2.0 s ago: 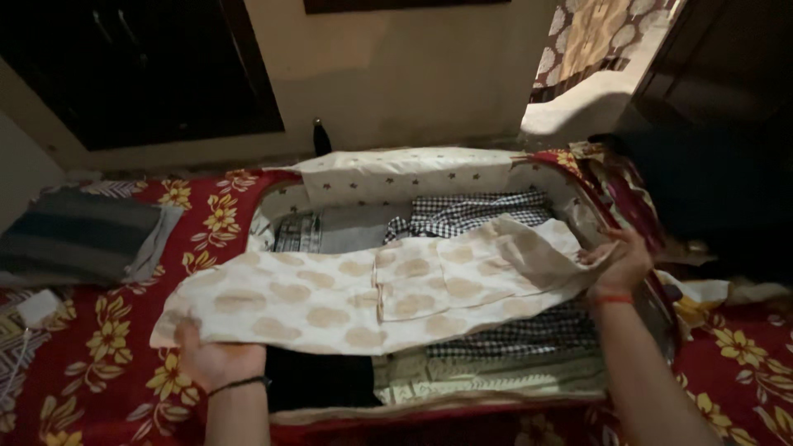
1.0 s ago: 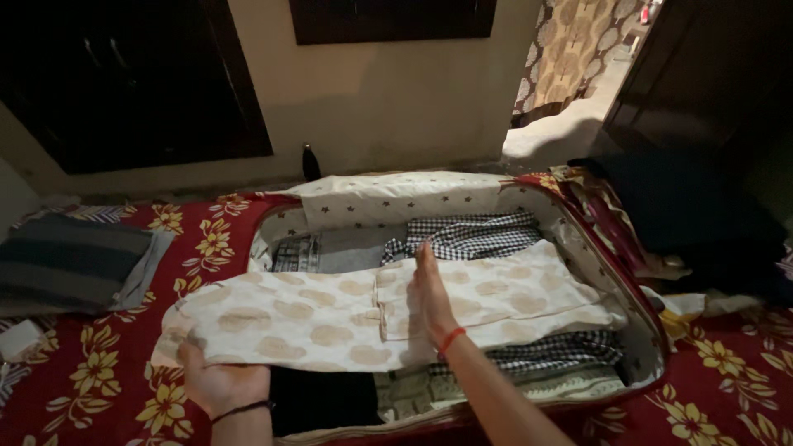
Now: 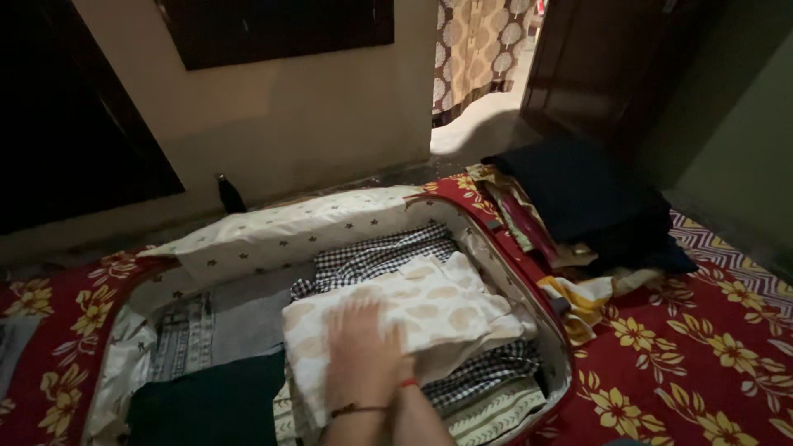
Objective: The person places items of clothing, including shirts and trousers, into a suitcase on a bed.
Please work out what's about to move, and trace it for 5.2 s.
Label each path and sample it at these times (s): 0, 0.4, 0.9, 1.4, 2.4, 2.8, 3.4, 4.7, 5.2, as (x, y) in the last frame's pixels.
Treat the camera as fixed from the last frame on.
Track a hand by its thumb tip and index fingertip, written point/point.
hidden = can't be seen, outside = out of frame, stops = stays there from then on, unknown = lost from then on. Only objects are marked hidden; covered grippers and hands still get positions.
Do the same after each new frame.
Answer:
white garment with beige paisley print: (403, 322) (398, 334) (394, 332) (395, 337) (368, 355) (369, 350) stops
left hand: (395, 328)/(375, 304) (310, 365)/(300, 383) (313, 365)/(312, 369) (323, 361)/(318, 354) (279, 381)/(267, 383) (281, 382)/(269, 384) (288, 373)/(284, 385) (303, 410)/(300, 394) (303, 396)/(292, 390)
right hand: (420, 326)/(389, 308) (467, 286)/(438, 270) (466, 282)/(459, 279) (487, 288)/(480, 261) (440, 298)/(453, 280) (447, 278)/(436, 264) (393, 324)/(410, 291) (401, 299)/(422, 277) (420, 300)/(449, 280)

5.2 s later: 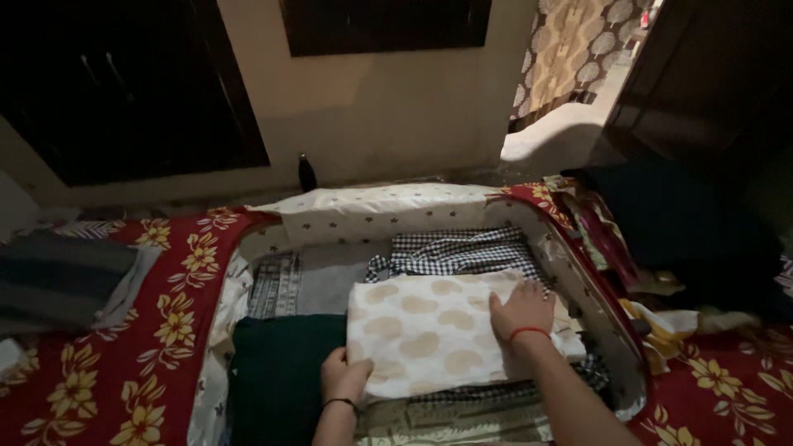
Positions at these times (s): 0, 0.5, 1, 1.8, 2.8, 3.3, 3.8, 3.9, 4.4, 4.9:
white garment with beige paisley print: (440, 334) (440, 337) (410, 277) (268, 195) (295, 332) (305, 321) (315, 313) (316, 310) (326, 311) (298, 315)
left hand: (370, 364)/(359, 358) (374, 352)/(358, 327) (318, 244)/(330, 220) (188, 160)/(203, 151) (250, 411)/(259, 401) (297, 356)/(282, 321) (303, 353)/(280, 323) (300, 360)/(276, 330) (293, 357)/(278, 335) (306, 360)/(276, 323)
right hand: (493, 297)/(524, 282) (357, 313)/(341, 314) (419, 200)/(412, 187) (324, 156)/(321, 148) (328, 422)/(317, 413) (305, 394)/(310, 323) (252, 324)/(257, 305) (247, 310)/(253, 288) (255, 318)/(261, 286) (305, 318)/(333, 282)

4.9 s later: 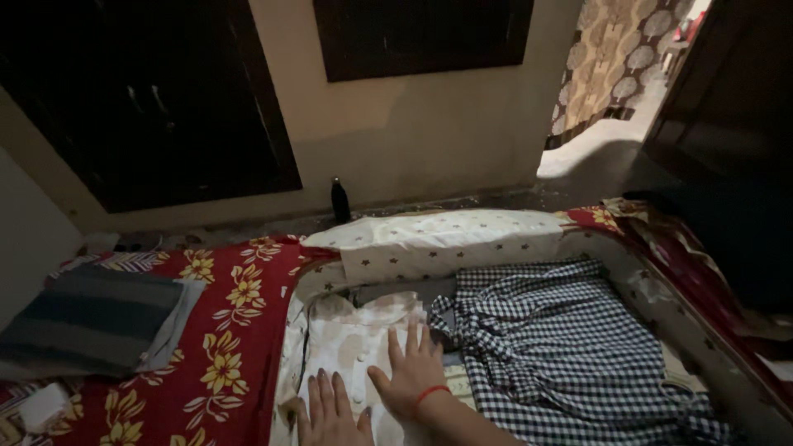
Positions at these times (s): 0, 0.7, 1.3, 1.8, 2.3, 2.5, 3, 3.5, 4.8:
white garment with beige paisley print: (359, 365) (643, 309) stops
red suitcase with cream lining: (483, 357) (483, 357) (490, 386) (516, 372) (631, 357) (608, 330) (668, 286) (740, 296) (740, 296)
left hand: (366, 415)/(333, 373) (355, 410)/(327, 382) (545, 373)/(523, 331) (579, 372)/(544, 349) (707, 308)/(683, 284) (711, 304)/(690, 283) (715, 311)/(687, 272) (706, 305)/(687, 269) (704, 308)/(686, 278)
right hand: (371, 371)/(396, 327) (597, 412)/(594, 357) (614, 398)/(600, 358) (630, 389)/(622, 375) (741, 318)/(737, 298) (728, 308)/(717, 296) (767, 318)/(755, 270) outside outside/(781, 272)

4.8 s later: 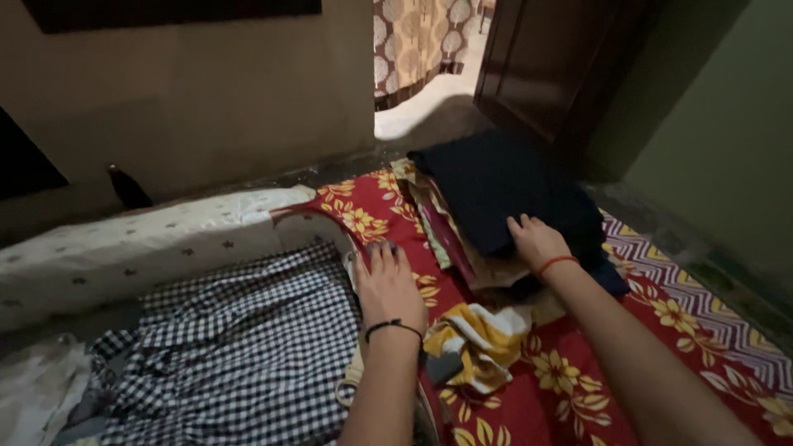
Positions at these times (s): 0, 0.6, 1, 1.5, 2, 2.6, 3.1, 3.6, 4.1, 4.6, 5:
black garment: (508, 198) (504, 193) (494, 164) (503, 179) (503, 185) (525, 145) (544, 124) (456, 78) (382, 86) (87, 206) (100, 336)
left hand: (406, 277)/(396, 246) (404, 273)/(394, 246) (405, 277)/(398, 247) (404, 278)/(397, 247) (405, 281)/(398, 247) (411, 288)/(401, 252) (406, 286)/(397, 252) (446, 296)/(410, 252) (373, 273)/(335, 249) outside outside
right hand: (524, 240)/(511, 219) (516, 242)/(514, 218) (547, 175)/(543, 173) (536, 228)/(524, 207) (529, 245)/(520, 215) (566, 119)/(556, 103) (598, 72)/(584, 46) outside outside (256, 3)/outside (304, 293)/(280, 280)

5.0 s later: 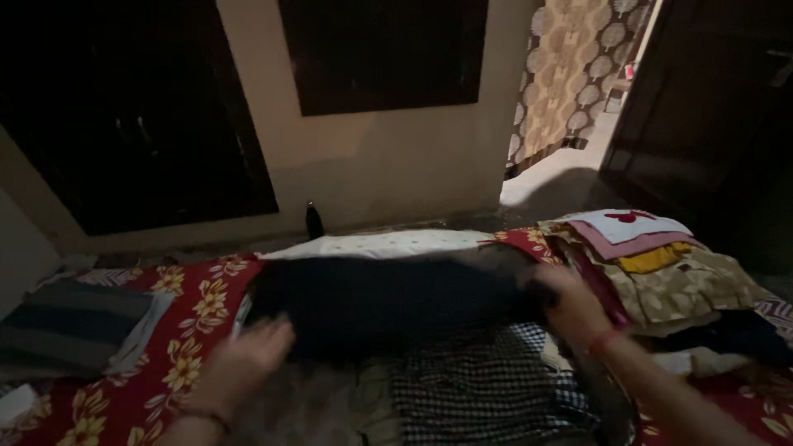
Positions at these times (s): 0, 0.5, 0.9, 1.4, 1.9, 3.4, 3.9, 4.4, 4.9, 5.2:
black garment: (396, 300) (398, 356) (400, 352) (401, 357) (388, 352) (390, 358) (395, 356) (386, 357) (388, 347) (386, 348)
left hand: (270, 349)/(283, 328) (267, 408)/(274, 399) (259, 387)/(254, 360) (262, 366)/(255, 350) (249, 385)/(254, 374) (331, 359)/(307, 336) (330, 361)/(307, 336) (329, 363)/(306, 336) (335, 368)/(315, 349) (307, 433)/(311, 373)
right hand: (540, 296)/(525, 284) (550, 359)/(516, 328) (545, 327)/(551, 332) (503, 318)/(528, 290) (496, 316)/(524, 308) (488, 322)/(524, 311) (489, 324)/(526, 326) (446, 334)/(456, 299) (471, 326)/(489, 296) (495, 329)/(538, 308)

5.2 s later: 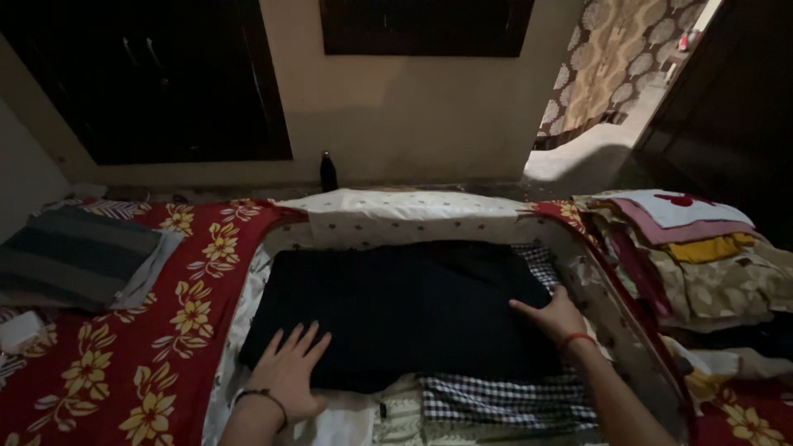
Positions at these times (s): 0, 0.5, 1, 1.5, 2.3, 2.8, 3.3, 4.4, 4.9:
black garment: (403, 316) (401, 317) (415, 322) (414, 320) (409, 351) (412, 383) (425, 384) (418, 379) (418, 379)
red suitcase with cream lining: (434, 332) (434, 332) (434, 332) (434, 332) (434, 332) (434, 332) (434, 332) (434, 332) (423, 352)
left hand: (321, 399)/(325, 337) (288, 392)/(312, 341) (293, 341)/(273, 325) (283, 296)/(263, 284) (273, 378)/(244, 364) (248, 380)/(229, 357) (308, 384)/(294, 334) (316, 411)/(302, 364) (422, 406)/(415, 350)
right hand: (515, 304)/(561, 285) (520, 294)/(521, 306) (525, 305)/(529, 317) (517, 305)/(534, 299) (533, 345)/(565, 322) (542, 346)/(583, 328) (529, 367)/(556, 313) (588, 360)/(575, 332) (617, 336)/(614, 332)

